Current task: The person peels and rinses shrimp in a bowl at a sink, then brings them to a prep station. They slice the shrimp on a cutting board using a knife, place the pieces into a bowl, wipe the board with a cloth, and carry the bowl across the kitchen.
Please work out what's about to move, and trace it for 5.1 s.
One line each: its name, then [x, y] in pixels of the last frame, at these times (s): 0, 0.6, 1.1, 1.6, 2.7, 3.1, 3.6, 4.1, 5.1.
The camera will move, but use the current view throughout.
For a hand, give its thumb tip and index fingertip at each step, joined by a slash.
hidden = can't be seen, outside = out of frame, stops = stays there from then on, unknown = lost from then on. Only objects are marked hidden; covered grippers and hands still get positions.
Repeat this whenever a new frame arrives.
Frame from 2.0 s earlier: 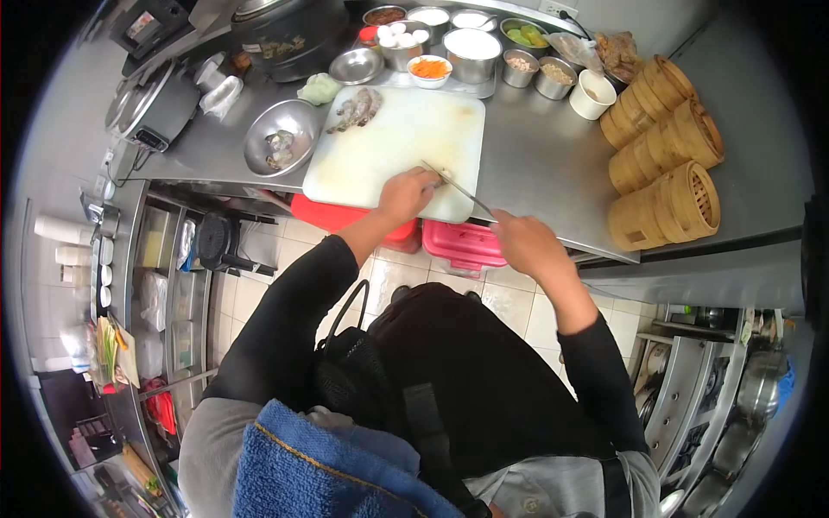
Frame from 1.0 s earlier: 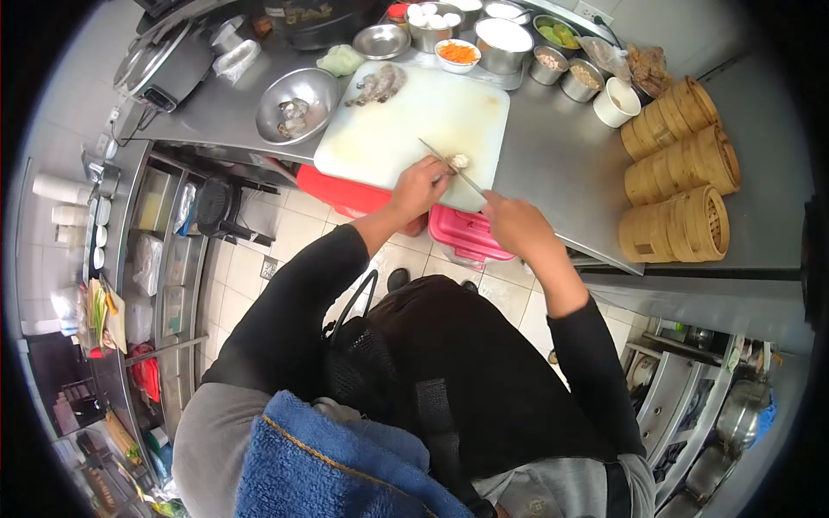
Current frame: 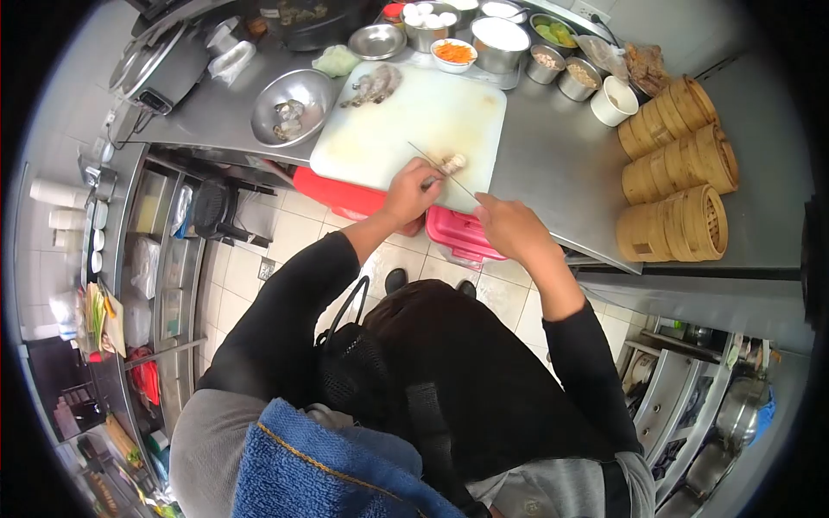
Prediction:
chef's knife with orange handle: [464, 189] [457, 190] [456, 195] [465, 207] [502, 213] [502, 213] [492, 214] [492, 210] [504, 188]
raw grey shrimp: hidden hidden hidden hidden [288, 105] [371, 101] [434, 145] [433, 146] [457, 163]
left hand: [436, 183]/[437, 177] [431, 185]/[432, 180] [429, 187]/[428, 182] [428, 188]/[425, 184] [292, 91]/[282, 83] [363, 99]/[370, 92] [425, 155]/[428, 147] [426, 153]/[427, 143] [446, 170]/[455, 159]
right hand: [482, 210]/[483, 199] [478, 211]/[478, 201] [476, 217]/[476, 208] [488, 230]/[485, 223] [519, 242]/[514, 240] [519, 232]/[513, 240] [504, 224]/[505, 236] [505, 219]/[509, 232] [517, 216]/[516, 203]

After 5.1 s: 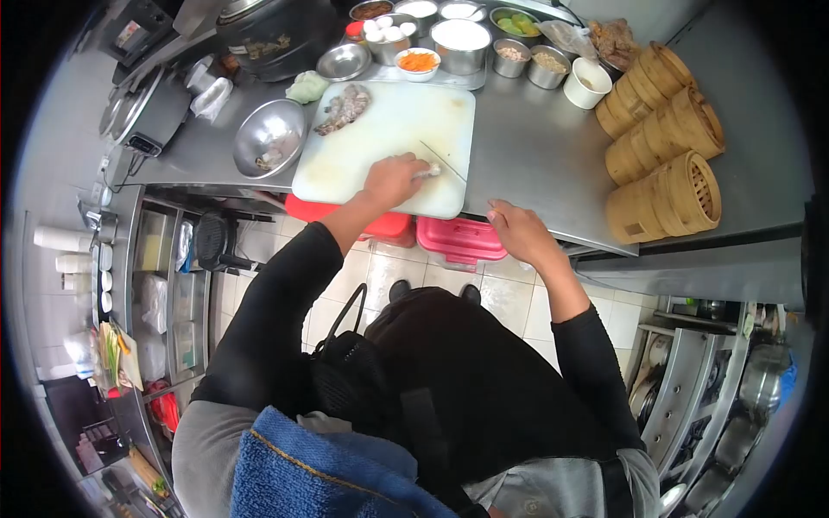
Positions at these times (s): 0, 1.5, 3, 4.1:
chef's knife with orange handle: [475, 189] [445, 201] [427, 204] [468, 217]
left hand: [419, 180]/[426, 167] [412, 185]/[415, 181] [400, 195]/[400, 191] [281, 162]/[276, 158]
right hand: [491, 215]/[490, 202] [463, 219]/[470, 219] [449, 222]/[452, 213] [486, 242]/[486, 232]

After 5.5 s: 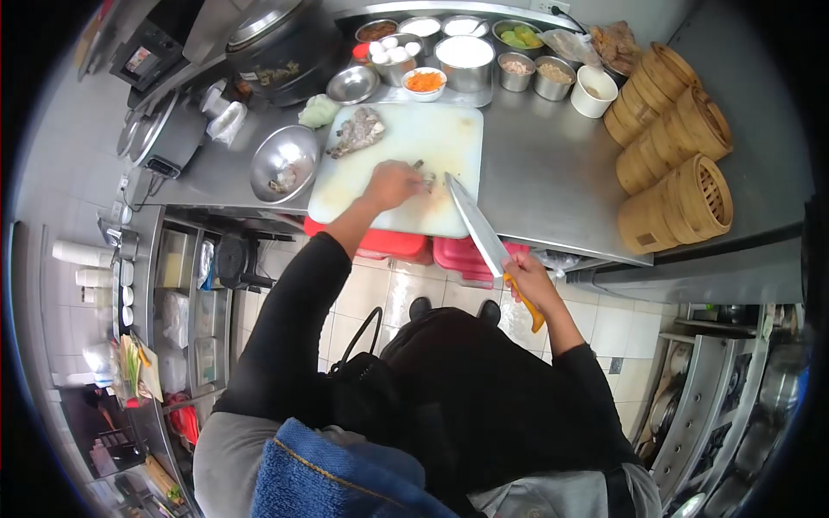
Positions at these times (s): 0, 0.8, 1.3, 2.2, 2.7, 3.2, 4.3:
chef's knife with orange handle: [492, 249] [479, 243] [468, 275] [467, 216] [450, 210] [451, 222] [442, 228]
raw grey shrimp: [424, 176] [417, 180] [412, 186] [434, 190] [431, 189] [428, 192] [416, 194]
left hand: [422, 192]/[418, 181] [417, 190]/[414, 186] [416, 186]/[406, 182] [426, 204]/[434, 193] [426, 206]/[428, 198] [419, 209]/[421, 203] [411, 216]/[411, 211]
right hand: [505, 260]/[505, 269] [490, 252]/[493, 260] [481, 288]/[483, 295] [485, 239]/[494, 236] [465, 230]/[472, 227] [465, 239]/[471, 235] [467, 248]/[472, 243]

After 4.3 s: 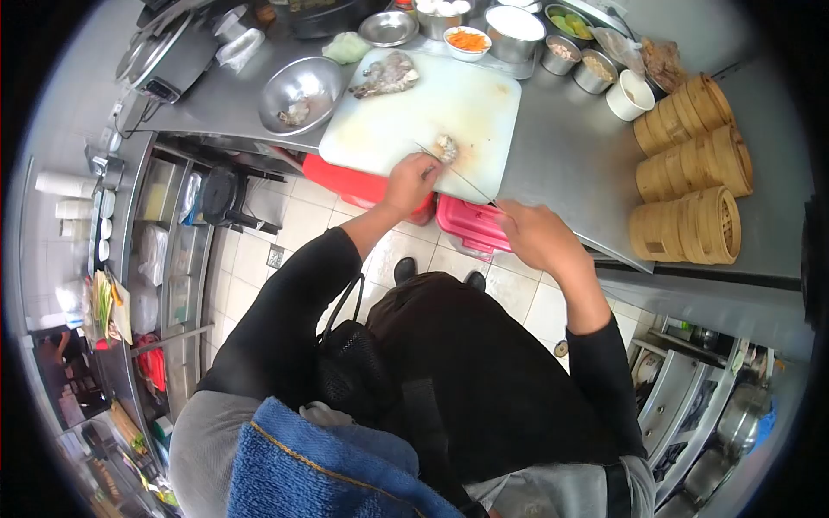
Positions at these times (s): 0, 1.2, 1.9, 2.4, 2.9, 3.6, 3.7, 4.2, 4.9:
chef's knife with orange handle: [477, 190] [503, 204] [505, 203] [489, 220] [517, 215] [494, 175] [493, 169] [493, 180] [478, 174]
raw grey shrimp: hidden [309, 88] [451, 140] [433, 148] [466, 149] [468, 148] [468, 147] [460, 147] [456, 147]
left hand: [436, 171]/[437, 166] [301, 80]/[295, 79] [440, 148]/[441, 137] [443, 141]/[433, 137] [457, 159]/[462, 149] [453, 161]/[463, 151] [453, 161]/[462, 151] [449, 163]/[453, 156] [445, 165]/[447, 159]
right hand: [502, 216]/[503, 212] [524, 226]/[515, 230] [518, 214]/[517, 220] [500, 231]/[497, 234] [525, 239]/[524, 222] [510, 203]/[507, 184] [513, 197]/[509, 178] [511, 210]/[509, 193] [500, 201]/[495, 184]

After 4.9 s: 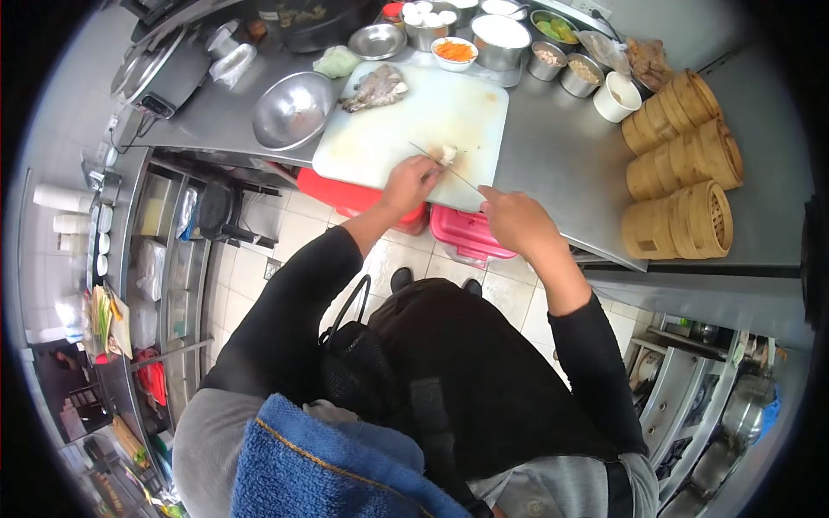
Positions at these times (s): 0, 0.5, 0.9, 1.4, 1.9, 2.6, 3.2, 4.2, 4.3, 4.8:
chef's knife with orange handle: [468, 183] [468, 190] [477, 188] [530, 224] [501, 206] [512, 170] [481, 205] [485, 213] [505, 167] [508, 148]
large steel mixing bowl: [293, 111] [293, 111] [293, 111] [293, 111] [293, 111] [275, 141] [389, 247] [414, 246] [412, 248] [392, 245]
left hand: [436, 175]/[438, 169] [431, 178]/[432, 173] [430, 174]/[428, 170] [382, 128]/[377, 104] [409, 191]/[376, 157] [261, 182]/[262, 181] [390, 287]/[369, 276] [426, 284]/[393, 280] [422, 285]/[390, 281] [407, 280]/[373, 278]
right hand: [490, 208]/[485, 192] [490, 214]/[486, 197] [500, 211]/[496, 197] [544, 236]/[539, 242] [518, 223]/[514, 233] [525, 178]/[529, 186] [498, 199]/[503, 199] [498, 206]/[500, 206] [514, 162]/[516, 171] [508, 149]/[510, 157]

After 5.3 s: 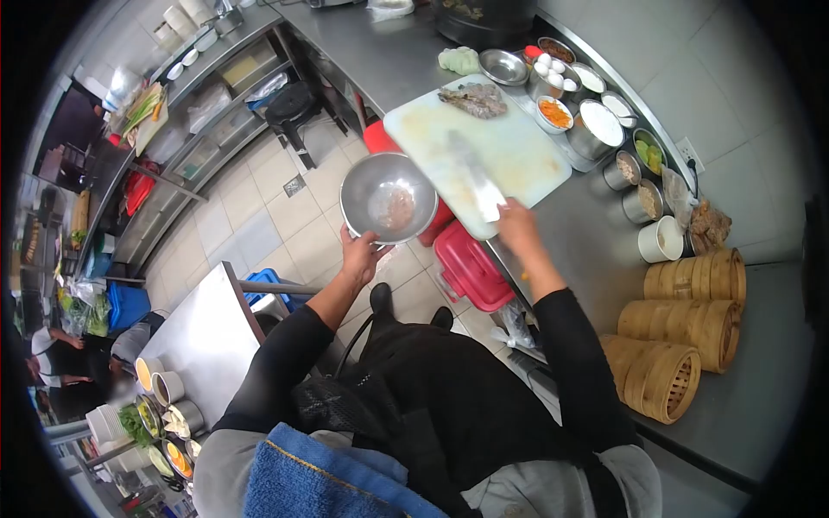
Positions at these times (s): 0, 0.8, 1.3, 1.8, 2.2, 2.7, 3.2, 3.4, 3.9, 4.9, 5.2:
chef's knife with orange handle: [490, 202] [435, 196] [530, 216] [473, 207] [433, 192] [535, 185] [527, 161] stops
large steel mixing bowl: [389, 198] [378, 188] [395, 203] [392, 205] [371, 192] [338, 110] [371, 58] [392, 56] [468, 104] [466, 136] [469, 144]
light green cloth: [460, 60] [460, 60] [460, 60] [460, 60] [460, 60] [460, 60] [460, 60] [460, 60] [461, 51] [412, 45] [412, 45]
pile of raw shrimp: [475, 100] [475, 100] [475, 100] [475, 100] [475, 100] [475, 100] [475, 100] [475, 100] [475, 100] [493, 105] [483, 108]
left hand: [377, 235]/[356, 217] [372, 224]/[351, 210] [381, 241]/[365, 222] [379, 244]/[360, 226] [363, 230]/[337, 219] [320, 144]/[307, 139] [345, 81]/[342, 77] [360, 72]/[361, 67] [463, 50]/[467, 48] [478, 116]/[504, 106] [484, 107]/[505, 101]
right hand: [499, 206]/[502, 210] [452, 194]/[457, 197] [535, 225]/[534, 230] [480, 209]/[484, 213] [448, 193]/[457, 199] [522, 212]/[533, 188] [500, 158]/[514, 145] [451, 116]/[461, 114] [476, 161]/[492, 159] [457, 200]/[480, 203] [457, 208]/[480, 212]

